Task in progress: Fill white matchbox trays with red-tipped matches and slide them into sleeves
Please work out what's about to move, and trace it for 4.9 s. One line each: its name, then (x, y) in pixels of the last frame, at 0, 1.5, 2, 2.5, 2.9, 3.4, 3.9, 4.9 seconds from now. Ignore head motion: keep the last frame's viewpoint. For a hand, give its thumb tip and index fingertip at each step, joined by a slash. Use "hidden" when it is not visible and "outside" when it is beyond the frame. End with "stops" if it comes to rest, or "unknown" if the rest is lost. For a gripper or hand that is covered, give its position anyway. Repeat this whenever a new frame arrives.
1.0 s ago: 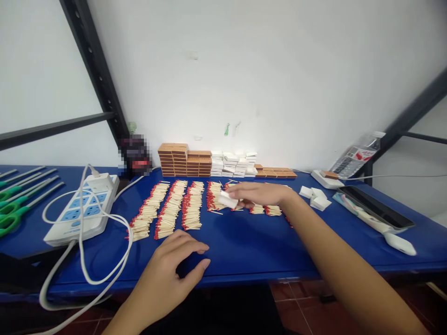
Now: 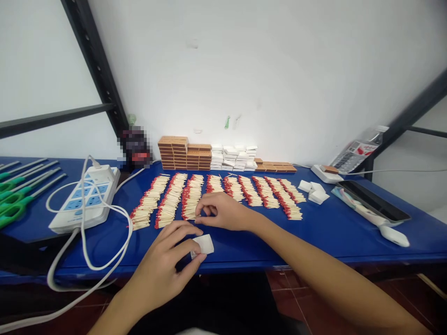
white matchbox tray: (203, 246) (193, 241) (193, 241) (192, 240) (192, 239) (190, 238) (192, 239) (189, 233)
red-tipped matches: hidden hidden hidden (192, 223) (193, 224) (190, 240) (192, 243) hidden
left hand: (200, 250)/(201, 254) (187, 249)/(186, 238) (185, 249)/(186, 239) (185, 248)/(185, 240) (185, 248)/(185, 239) (185, 246)/(186, 235) (185, 248)/(184, 239) (182, 240)/(183, 233)
right hand: (196, 222)/(200, 219) (200, 222)/(204, 222) (198, 224)/(202, 225) (197, 224)/(200, 224) (198, 223)/(201, 224) (194, 234)/(198, 234) (202, 218)/(206, 220) (200, 219)/(204, 221)

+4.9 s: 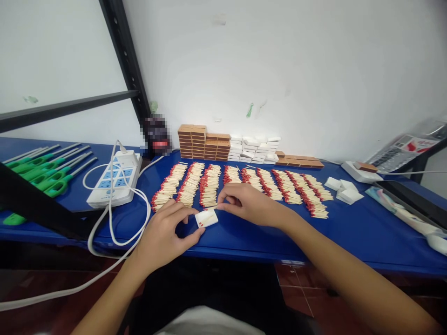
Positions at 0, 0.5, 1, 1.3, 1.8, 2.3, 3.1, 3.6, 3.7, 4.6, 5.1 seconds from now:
red-tipped matches: hidden hidden hidden hidden hidden hidden (210, 212) (206, 222) (206, 221) hidden hidden
right hand: (217, 207)/(221, 208) (217, 206)/(218, 208) (216, 207)/(215, 207) (215, 208)/(217, 209) (217, 205)/(219, 208) (214, 214)/(217, 215) (215, 211)/(219, 212) (212, 223)/(215, 223) (211, 224)/(215, 223) (213, 207)/(215, 209) (212, 212)/(214, 213)

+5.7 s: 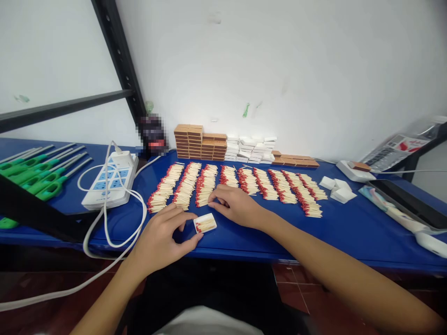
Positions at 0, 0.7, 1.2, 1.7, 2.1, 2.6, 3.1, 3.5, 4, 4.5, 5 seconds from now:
red-tipped matches: hidden hidden hidden (203, 205) (203, 207) (205, 206) (204, 217) hidden hidden hidden hidden
right hand: (211, 204)/(211, 206) (211, 204)/(214, 205) (208, 206)/(207, 207) (209, 205)/(210, 206) (209, 205)/(211, 207) (209, 206)/(213, 208) (208, 213)/(214, 216) (209, 220)/(215, 220) (212, 206)/(215, 208) stops

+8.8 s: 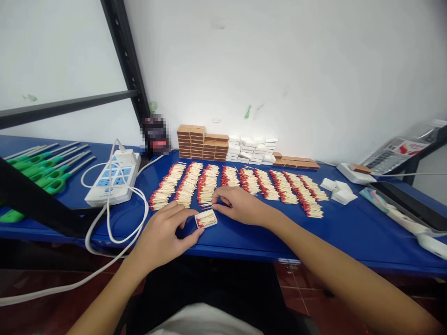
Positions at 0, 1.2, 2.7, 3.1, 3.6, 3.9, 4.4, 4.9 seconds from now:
red-tipped matches: hidden hidden (204, 203) (204, 203) (204, 204) (204, 206) (205, 215) (205, 220)
right hand: (213, 206)/(216, 207) (213, 206)/(215, 207) (212, 206)/(215, 209) (210, 206)/(208, 205) (211, 205)/(206, 204) (212, 207)/(211, 207) (210, 211)/(214, 213) (211, 221)/(215, 223)

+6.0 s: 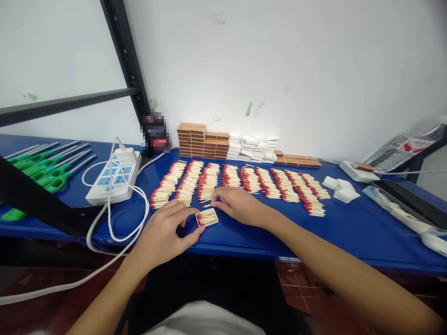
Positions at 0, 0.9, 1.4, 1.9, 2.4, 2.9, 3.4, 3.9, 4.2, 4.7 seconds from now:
red-tipped match: hidden hidden hidden hidden (202, 206) (201, 208) (203, 209) (205, 211) (212, 209) (211, 203)
red-tipped match: hidden hidden hidden hidden (197, 206) (197, 206) (196, 207) (202, 208) (206, 209) (206, 209)
right hand: (212, 203)/(215, 206) (213, 203)/(213, 206) (212, 203)/(214, 205) (210, 203)/(212, 203) (210, 203)/(213, 205) (205, 206)/(204, 207) (206, 204)/(198, 206) (212, 205)/(205, 215) (218, 203)/(214, 209) (216, 207)/(222, 210)

